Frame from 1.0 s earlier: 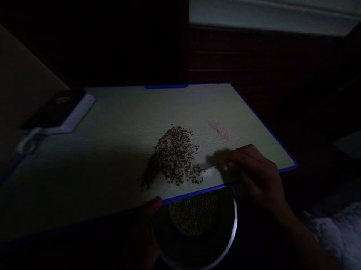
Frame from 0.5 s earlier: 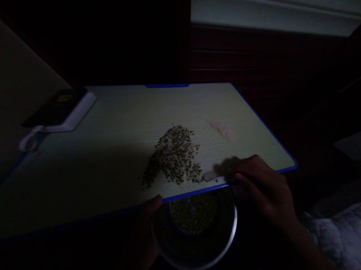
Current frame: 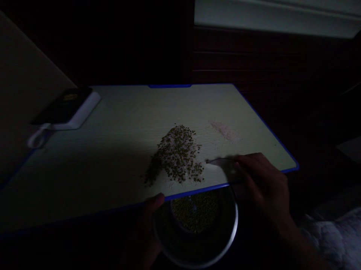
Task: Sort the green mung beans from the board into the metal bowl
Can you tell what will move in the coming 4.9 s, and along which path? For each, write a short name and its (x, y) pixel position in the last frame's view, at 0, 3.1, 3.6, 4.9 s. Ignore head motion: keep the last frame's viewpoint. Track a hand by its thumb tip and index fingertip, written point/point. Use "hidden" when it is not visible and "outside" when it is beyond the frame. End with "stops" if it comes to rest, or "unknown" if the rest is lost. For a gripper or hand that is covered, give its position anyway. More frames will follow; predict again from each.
clear plastic scraper: (222, 161) (222, 168) (219, 166) (220, 179)
right hand: (239, 170)/(233, 164) (240, 170)/(233, 168) (234, 165)/(227, 164) (239, 178)/(234, 181)

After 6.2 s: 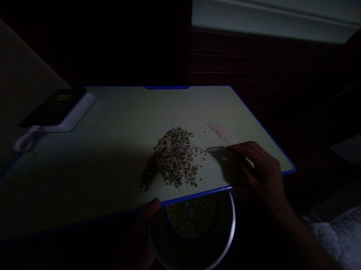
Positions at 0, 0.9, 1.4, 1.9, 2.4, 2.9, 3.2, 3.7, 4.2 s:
clear plastic scraper: (217, 151) (217, 160) (215, 160) (223, 164) (216, 171) (222, 180) (234, 164) (226, 172) (216, 173)
left hand: (156, 215)/(154, 207) (160, 213)/(155, 205) (161, 213)/(155, 203) (160, 213)/(155, 203) (159, 214)/(154, 203) (161, 212)/(155, 202) stops
right hand: (236, 159)/(227, 152) (237, 160)/(231, 160) (233, 161)/(227, 161) (243, 166)/(238, 167) (232, 175)/(224, 171) (242, 187)/(236, 183) (249, 173)/(244, 168) (246, 180)/(240, 177) (237, 181)/(229, 176)

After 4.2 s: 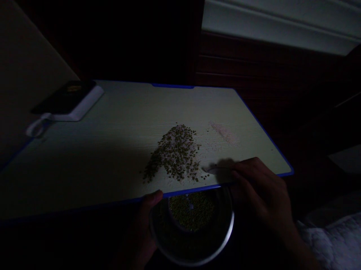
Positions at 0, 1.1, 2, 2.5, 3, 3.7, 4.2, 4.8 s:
clear plastic scraper: (218, 170) (224, 171) (217, 171) (216, 178) (213, 180) (229, 159) (229, 176) (221, 173)
right hand: (237, 177)/(230, 172) (246, 182)/(237, 175) (240, 181)/(229, 173) (238, 184)/(228, 179) (235, 187)/(226, 185) (250, 168)/(242, 162) (252, 181)/(246, 180) (240, 174)/(232, 175)

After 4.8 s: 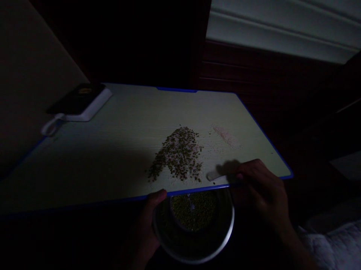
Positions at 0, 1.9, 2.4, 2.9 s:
clear plastic scraper: (222, 174) (220, 135) (220, 145) (220, 174)
right hand: (240, 175)/(233, 176) (237, 136)/(231, 134) (236, 146)/(230, 144) (238, 177)/(230, 175)

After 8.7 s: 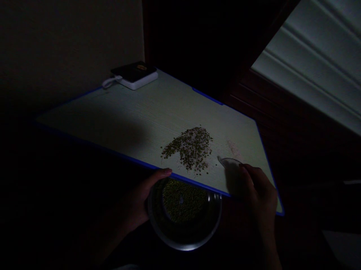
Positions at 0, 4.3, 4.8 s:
clear plastic scraper: (230, 163) (219, 187) (215, 185)
right hand: (243, 173)/(240, 170) (237, 196)/(233, 198) (234, 195)/(229, 195)

